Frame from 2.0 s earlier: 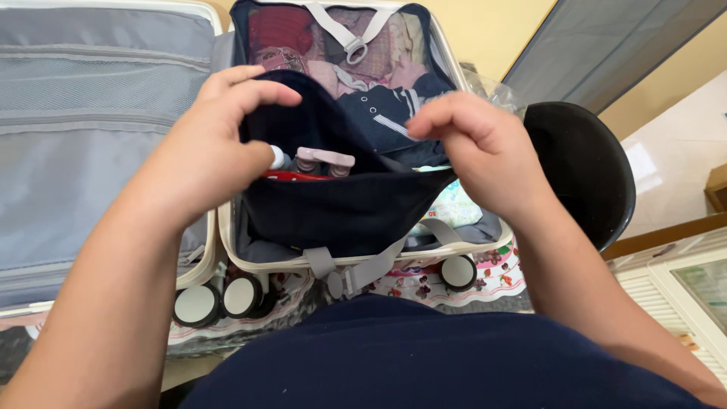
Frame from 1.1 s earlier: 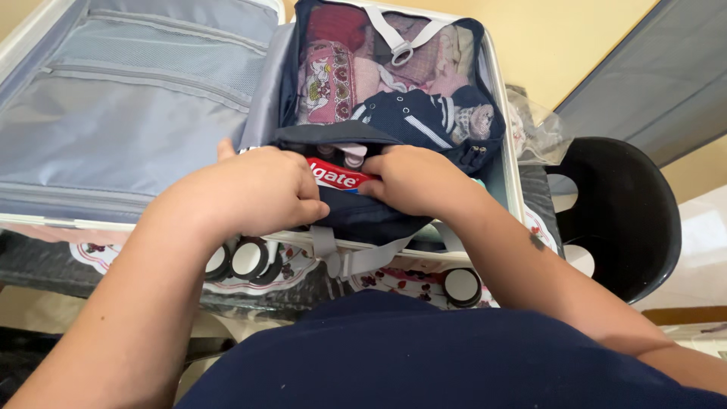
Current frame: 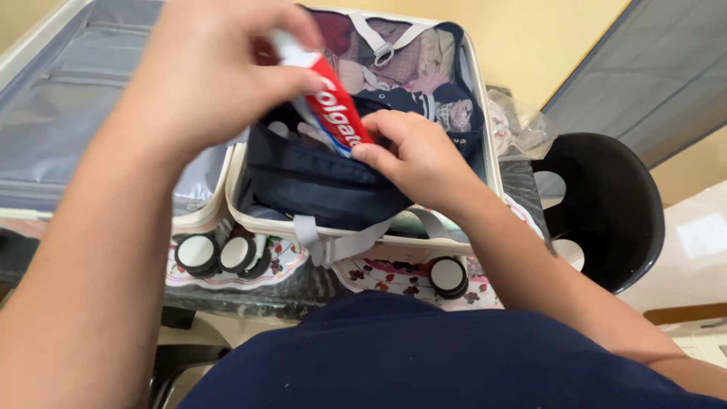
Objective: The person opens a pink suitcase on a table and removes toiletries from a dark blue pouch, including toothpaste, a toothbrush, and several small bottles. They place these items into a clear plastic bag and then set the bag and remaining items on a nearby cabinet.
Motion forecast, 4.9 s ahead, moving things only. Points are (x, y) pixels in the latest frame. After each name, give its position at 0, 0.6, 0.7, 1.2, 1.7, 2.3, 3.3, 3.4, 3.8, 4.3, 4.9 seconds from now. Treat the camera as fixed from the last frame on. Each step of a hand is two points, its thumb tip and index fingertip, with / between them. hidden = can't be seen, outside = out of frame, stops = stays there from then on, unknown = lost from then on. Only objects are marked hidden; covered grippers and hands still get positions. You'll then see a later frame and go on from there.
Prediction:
dark blue toiletry pouch: (324, 173) (356, 162) (366, 163) (341, 150) (324, 138) (310, 141) (303, 134) (303, 134) (364, 136) (362, 153) (358, 142)
Colgate toothpaste tube: (327, 100) (524, 90) (565, 99) (492, 210) (476, 210) stops
white Deep Clean face wash tube: hidden hidden hidden hidden hidden hidden (527, 111) (531, 144) (526, 212) (521, 215) (550, 212)
left hand: (314, 83)/(307, 46) (340, 148)/(338, 145) (336, 162)/(338, 161) (325, 171)/(338, 172) (322, 166)/(328, 166) (321, 205)/(333, 183) (467, 112)/(453, 95) (433, 141)/(420, 117) (393, 182)/(389, 159) (396, 213)/(402, 191) (388, 229)/(396, 214)
right hand: (356, 152)/(360, 131) (557, 23)/(537, 29) (593, 60)/(568, 65) (496, 198)/(490, 194) (488, 202)/(499, 214) (508, 120)/(501, 121) (514, 132)/(506, 107) (521, 152)/(517, 142) (519, 209)/(532, 205) (509, 195)/(525, 189) (343, 191)/(344, 181)

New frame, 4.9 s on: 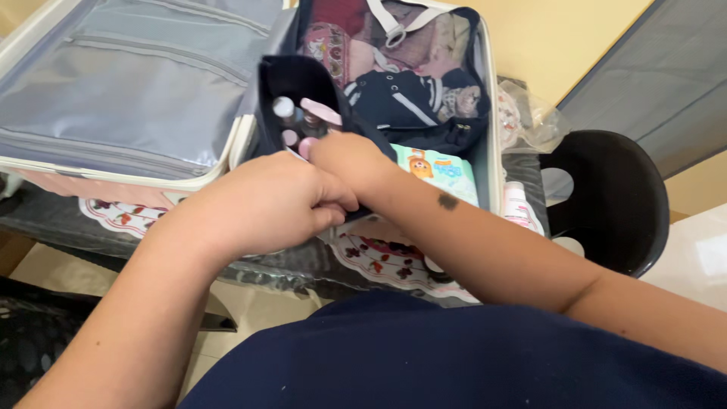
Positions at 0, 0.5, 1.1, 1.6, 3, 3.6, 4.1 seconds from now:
dark blue toiletry pouch: (312, 125) (317, 140) (315, 134) (298, 159) (310, 135) stops
small white box: hidden hidden hidden (302, 116) (584, 251) (544, 230) (530, 230)
left hand: (338, 218)/(352, 204) (298, 166)/(304, 160) (286, 156)/(289, 149) (251, 126)/(237, 129) (550, 235)/(535, 206) (490, 194)/(483, 179) (347, 139)/(355, 127)
right hand: (314, 178)/(318, 169) (304, 170)/(310, 172) (310, 166)/(318, 164) (327, 133)/(346, 134) (594, 243)/(597, 220) (549, 223)/(554, 208) (508, 152)/(509, 126)

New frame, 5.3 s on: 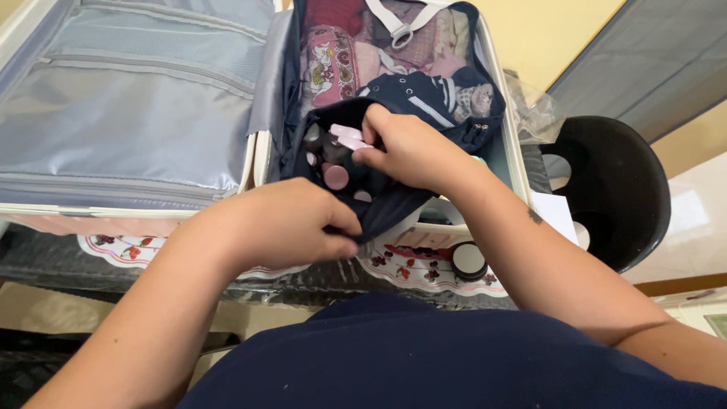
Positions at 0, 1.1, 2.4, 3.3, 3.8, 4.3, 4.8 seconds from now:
dark blue toiletry pouch: (358, 176) (344, 166) (338, 156) (339, 162) (343, 155) (349, 160) (346, 160)
left hand: (351, 245)/(354, 234) (327, 183)/(321, 178) (315, 186)/(316, 185) (350, 200)/(339, 195) (340, 192)/(339, 192) (345, 191)/(347, 194) (359, 202)/(363, 203)
right hand: (359, 160)/(374, 140) (383, 190)/(358, 197) (379, 190)/(363, 195) (387, 195)/(367, 196) (393, 188)/(378, 183) (388, 202)/(393, 203) (383, 209)/(388, 217)

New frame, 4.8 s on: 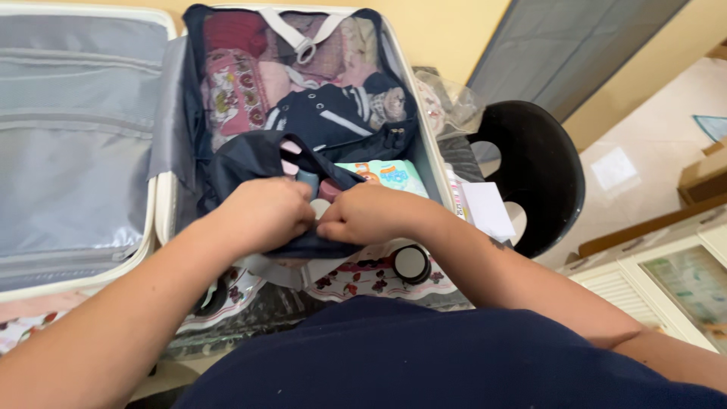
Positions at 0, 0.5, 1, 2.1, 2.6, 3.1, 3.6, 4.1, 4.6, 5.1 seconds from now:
dark blue toiletry pouch: (282, 187) (270, 189) (269, 199) (414, 184) (414, 184) (414, 184) (308, 177) (294, 174) (303, 173) (293, 170)
toothbrush pack: hidden hidden (283, 174) (476, 185) (453, 189) (454, 199) (472, 255) stops
left hand: (302, 228)/(307, 228) (285, 222)/(286, 217) (267, 181)/(265, 175) (417, 127)/(416, 111) (377, 146)/(372, 131) (318, 162)/(311, 146) (295, 225)/(264, 211) (286, 204)/(253, 182) (278, 174)/(258, 167) (348, 166)/(342, 163)
right hand: (327, 233)/(335, 238) (324, 227)/(321, 223) (314, 222)/(316, 211) (471, 196)/(476, 164) (455, 197)/(456, 167) (452, 163)/(453, 133) (326, 166)/(316, 161) (321, 182)/(318, 159) (328, 165)/(323, 147) (469, 116)/(473, 110)

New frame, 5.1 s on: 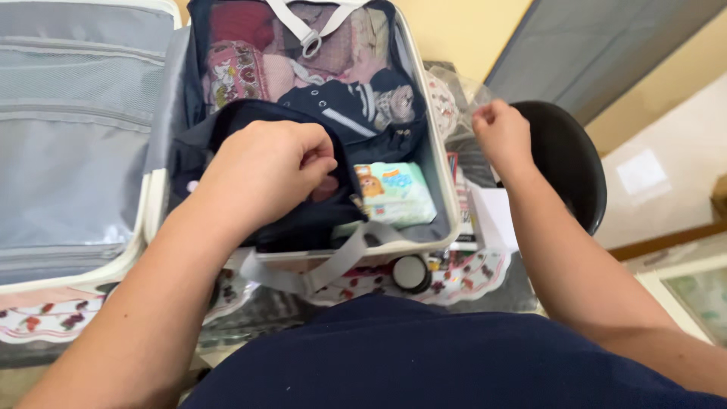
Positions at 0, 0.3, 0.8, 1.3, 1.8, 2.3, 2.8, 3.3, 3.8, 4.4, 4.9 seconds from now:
clear plastic bag: (457, 105) (459, 103) (461, 102) (470, 104) (418, 83) (375, 87) (383, 77) (343, 70) (312, 59) (321, 73) (339, 74)
pump bottle with teal liquid: (268, 170) (268, 170) (268, 170) (268, 170) (268, 170) (268, 170) (256, 168) (242, 166) (227, 164) (291, 72) (319, 57)
left hand: (328, 166)/(323, 163) (383, 160)/(375, 158) (384, 162)/(373, 160) (357, 162)/(354, 158) (387, 114)/(395, 82) (318, 92)/(333, 89) (337, 84)/(346, 62) (306, 84)/(333, 36) (245, 62)/(256, 21) (267, 66)/(291, 16) (285, 61)/(312, 20)
right hand: (471, 116)/(476, 110) (462, 128)/(469, 115) (484, 110)/(482, 106) (511, 111)/(508, 105) (470, 99)/(466, 81) (443, 90)/(446, 85) (364, 119)/(352, 96) (356, 94)/(346, 42) (247, 150)/(243, 130) (397, 68)/(403, 72) (365, 64)/(375, 65)

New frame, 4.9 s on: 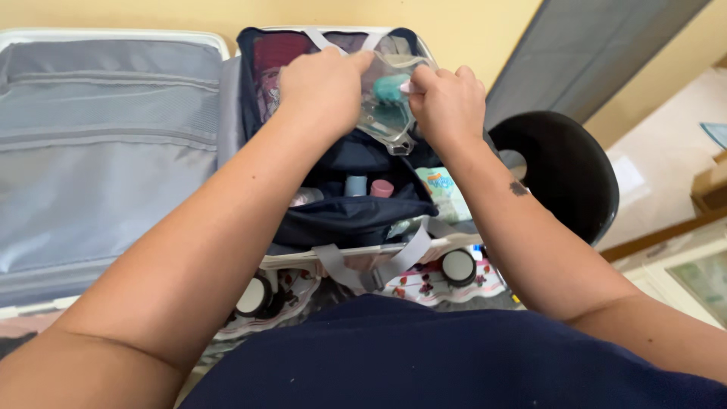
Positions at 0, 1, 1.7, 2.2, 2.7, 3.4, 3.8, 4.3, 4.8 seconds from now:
clear plastic bag: (390, 100) (373, 97) (394, 101) (405, 99) (383, 85) (369, 81) (369, 98) (368, 115) (353, 118)
pump bottle with teal liquid: (394, 89) (370, 87) stops
small clear bottle with pink cap: hidden hidden (402, 90) (379, 95) (359, 99) (359, 99) hidden hidden hidden
pump bottle with white liquid: (306, 197) (306, 197) (306, 197) (306, 197) (306, 197) (360, 145) (365, 101) (345, 114) (339, 115)
left hand: (343, 93)/(365, 56) (328, 86)/(348, 44) (354, 78)/(372, 45) (367, 79)/(377, 58) (329, 79)/(349, 46) (321, 84)/(338, 49) (337, 79)/(352, 44) (317, 102)/(340, 73) (313, 102)/(331, 78)
right hand: (409, 88)/(419, 89) (323, 213)/(308, 209) (418, 92)/(430, 87) (374, 96)/(372, 79) (339, 161)/(333, 153) (372, 135)/(370, 112) (359, 101)/(357, 84) (374, 134)/(339, 127) (368, 126)/(350, 129)

